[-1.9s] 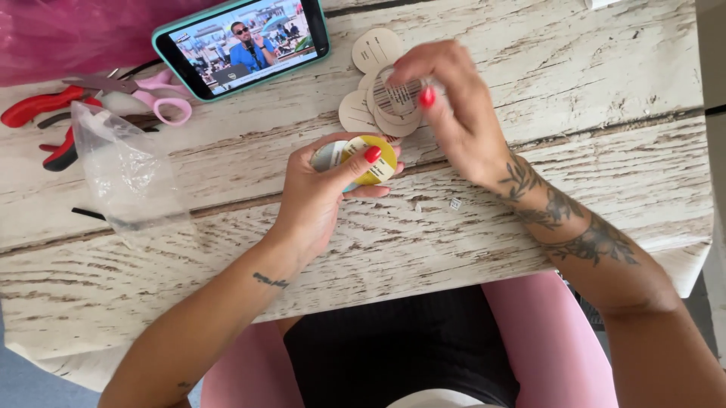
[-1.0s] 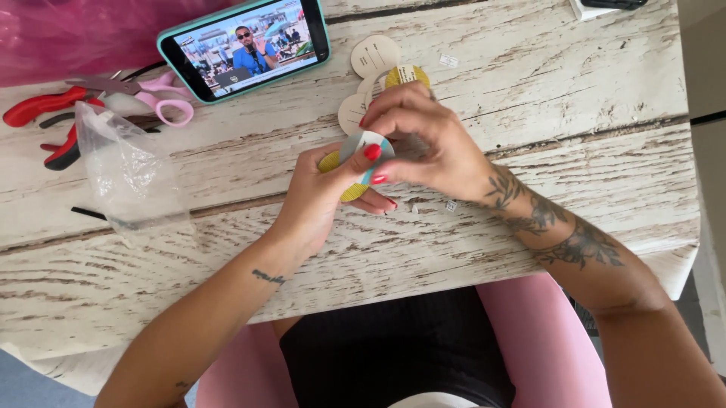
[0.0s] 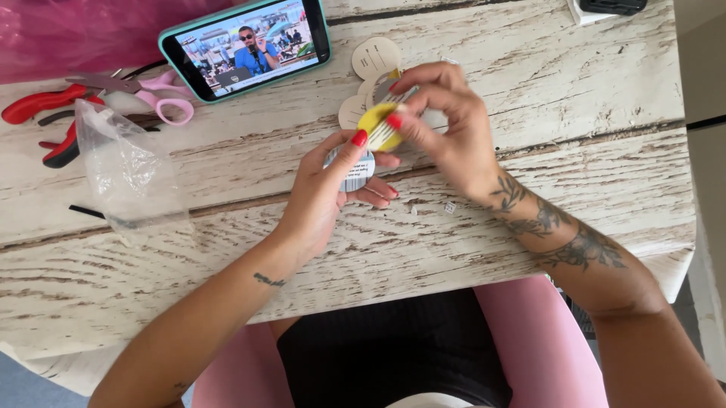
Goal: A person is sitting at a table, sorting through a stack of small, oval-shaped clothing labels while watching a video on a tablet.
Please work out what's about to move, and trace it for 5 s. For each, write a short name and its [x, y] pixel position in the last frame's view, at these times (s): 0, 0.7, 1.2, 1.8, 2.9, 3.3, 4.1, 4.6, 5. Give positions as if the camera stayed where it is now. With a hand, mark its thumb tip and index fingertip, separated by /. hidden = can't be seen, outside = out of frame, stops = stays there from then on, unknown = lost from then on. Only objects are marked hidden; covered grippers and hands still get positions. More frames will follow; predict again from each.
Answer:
stack of round paper labels: [348, 167] [341, 165] [351, 167] [351, 163] [385, 111] [386, 127] [373, 288] [377, 311] [380, 322]
yellow round label: [383, 126] [409, 82] [409, 82] hidden hidden hidden hidden hidden hidden
blue striped round label: [349, 167] [368, 152] [389, 113] [391, 125] hidden hidden hidden hidden hidden
white round label: hidden [338, 165] [356, 166] [393, 99] hidden hidden hidden hidden hidden
left hand: [363, 140]/[382, 136] [378, 156]/[379, 146] [371, 145]/[388, 152] [360, 155]/[383, 128] [401, 188]/[382, 99] [412, 166]/[366, 65] [383, 305]/[379, 218] [366, 284]/[373, 251] [380, 298]/[406, 276]
right hand: [390, 118]/[394, 122] [373, 173]/[376, 147] [403, 89]/[415, 60] [410, 84]/[416, 91] [396, 97]/[393, 64] [383, 104]/[364, 57] [346, 351]/[354, 242] [349, 335]/[346, 270] [348, 340]/[347, 280]

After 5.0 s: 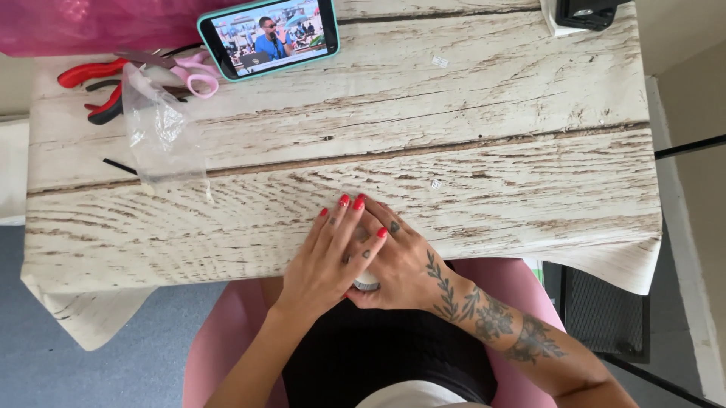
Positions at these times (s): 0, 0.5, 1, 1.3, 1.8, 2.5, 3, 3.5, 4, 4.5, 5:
stack of round paper labels: [364, 272] [374, 269] [367, 287] [354, 212] [352, 220] [370, 225] [361, 227] [351, 228] [366, 179] [349, 136] [351, 142]
white round label: hidden hidden hidden hidden hidden hidden hidden hidden [374, 150] [402, 93] [399, 115]
left hand: [366, 253]/[389, 230] [374, 232]/[392, 207] [356, 245]/[372, 227] [352, 223]/[339, 173] [340, 226]/[309, 169] [386, 232]/[358, 184] [390, 243]/[361, 196] [334, 198]/[358, 156] [368, 149]/[387, 150] [345, 123]/[368, 102] [351, 132]/[374, 111]
right hand: [335, 289]/[338, 234] [371, 268]/[355, 234] [362, 271]/[336, 263] [338, 236]/[321, 205] [334, 243]/[332, 208] [369, 232]/[348, 210] [365, 238]/[350, 203] [353, 241]/[340, 206] [367, 166]/[377, 150] [410, 82]/[398, 89] [404, 113]/[399, 92]

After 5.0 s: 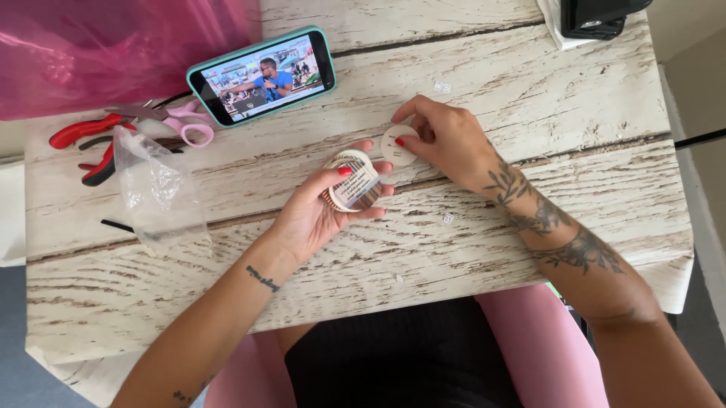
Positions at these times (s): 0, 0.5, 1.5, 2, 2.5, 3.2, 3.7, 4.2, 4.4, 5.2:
stack of round paper labels: [351, 181] [344, 176] [343, 179] [335, 174] [336, 173] [329, 168] [324, 167] [325, 168] [325, 169] [337, 165]
dark striped round label: [354, 184] [367, 186] [397, 145] [384, 137] hidden hidden hidden hidden hidden hidden
white round label: hidden hidden [362, 190] [372, 165] [400, 140] [389, 143] [389, 143] hidden hidden hidden
pink round label: hidden hidden hidden [346, 179] [360, 178] [365, 174] [404, 121] [393, 147] hidden hidden
white round label: hidden hidden hidden hidden hidden hidden [350, 167] [352, 169] [358, 173] [394, 145]
left hand: [350, 173]/[372, 145] [363, 190]/[360, 143] [366, 187]/[359, 144] [348, 164]/[349, 134] [350, 177]/[340, 138] [356, 175]/[340, 138] [347, 169]/[330, 138] [349, 170]/[333, 138] [354, 172]/[339, 141] [341, 163]/[344, 129]
right hand: [405, 142]/[398, 121] [387, 144]/[383, 137] [399, 140]/[397, 116] [373, 173]/[364, 135] [402, 130]/[395, 118] [366, 179]/[383, 172] [412, 111]/[400, 108] [395, 135]/[395, 121] [365, 177]/[367, 157] [401, 135]/[398, 107]

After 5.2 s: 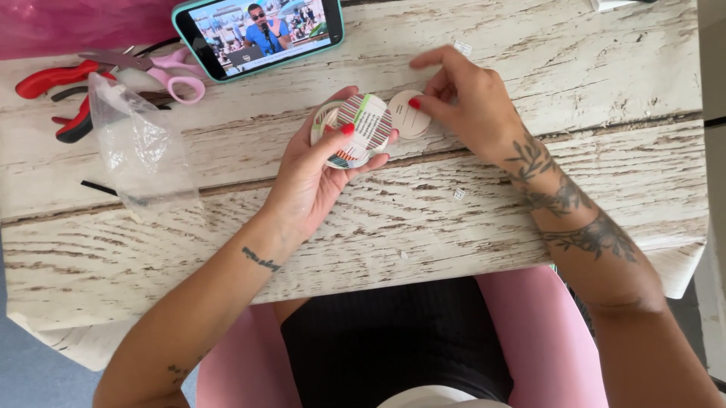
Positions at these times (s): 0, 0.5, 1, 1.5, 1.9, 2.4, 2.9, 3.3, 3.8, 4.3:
brown striped label with green band: [364, 121] [380, 133] [409, 108] hidden hidden hidden hidden hidden hidden hidden
pale striped round label: hidden hidden [360, 130] [376, 145] [391, 132] [407, 116] hidden hidden hidden hidden
orange striped round label: hidden hidden hidden [342, 137] [348, 138] [369, 147] [375, 139] [403, 115] [406, 114] [397, 100]
left hand: [353, 131]/[356, 93] [367, 142]/[351, 96] [352, 129]/[350, 95] [370, 142]/[350, 99] [339, 124]/[348, 96] [358, 132]/[350, 98] [369, 141]/[349, 97] [362, 137]/[343, 94] [358, 137]/[337, 94] [362, 131]/[342, 95]
right hand: [417, 103]/[416, 70] [386, 133]/[389, 105] [416, 103]/[407, 84] [383, 139]/[388, 109] [398, 124]/[387, 95] [413, 108]/[406, 76] [386, 135]/[381, 108] [417, 112]/[401, 98] [419, 104]/[413, 71] [381, 137]/[386, 124]

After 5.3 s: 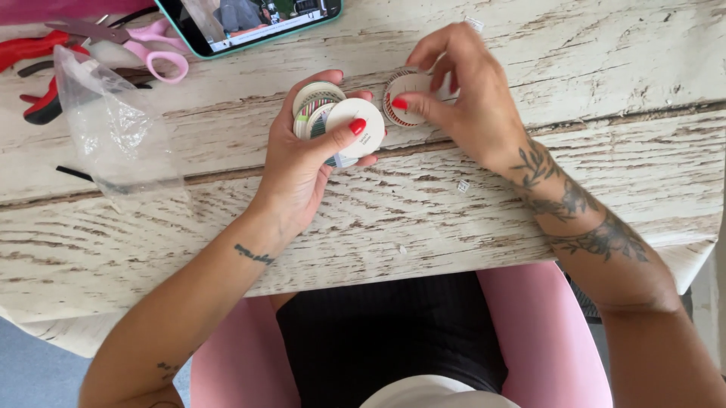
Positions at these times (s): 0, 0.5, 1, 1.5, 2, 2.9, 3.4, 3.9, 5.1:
white round label: [355, 127] [386, 103] [415, 98] hidden hidden hidden hidden hidden hidden
teal striped round label: hidden [354, 124] [363, 125] [381, 122] [418, 84] [412, 94] [412, 94] hidden hidden
pink striped round label: hidden hidden hidden [347, 127] [359, 130] [381, 132] [420, 79] hidden hidden
white round label: hidden hidden hidden hidden hidden [346, 129] [368, 123] [372, 127] hidden
left hand: [361, 127]/[340, 81] [356, 122]/[353, 78] [362, 127]/[345, 81] [366, 123]/[351, 81] [352, 117]/[342, 80] [366, 128]/[351, 90] [361, 123]/[345, 87] [366, 127]/[348, 91] [363, 123]/[352, 90]
right hand: [399, 99]/[419, 64] [397, 101]/[393, 81] [425, 81]/[425, 56] [377, 129]/[385, 78] [424, 71]/[422, 45] [385, 124]/[396, 124] [421, 66]/[416, 55] [385, 129]/[384, 95] [403, 107]/[388, 86]

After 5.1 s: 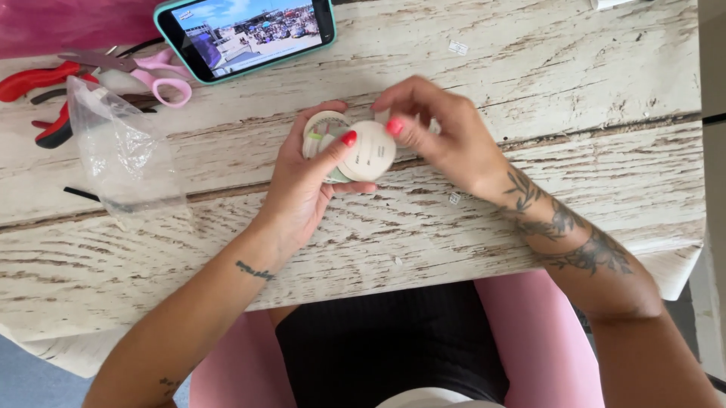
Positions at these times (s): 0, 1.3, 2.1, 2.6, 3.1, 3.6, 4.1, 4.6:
stack of round paper labels: [335, 145] [326, 135] [322, 134] [331, 139] [325, 140] stops
white round label: [366, 151] [395, 118] hidden hidden hidden hidden hidden hidden
white round label: hidden [355, 138] [396, 117] hidden hidden hidden hidden hidden
mint green round label: hidden [323, 137] [329, 134] [352, 145] [379, 124] [397, 121] hidden hidden
grey striped label with blue band: hidden hidden hidden hidden [330, 140] [358, 153] [372, 134] [394, 118]
left hand: [355, 142]/[344, 111] [352, 144]/[333, 107] [320, 118]/[327, 98] [356, 145]/[350, 109] [337, 130]/[337, 103] [347, 140]/[335, 105] [339, 132]/[331, 106] [333, 130]/[322, 98]
right hand: [392, 127]/[378, 108] [385, 102]/[395, 90] [397, 112]/[396, 92] [383, 114]/[386, 99] [385, 125]/[387, 92] [391, 110]/[396, 86] [380, 136]/[386, 129] [404, 112]/[405, 76]

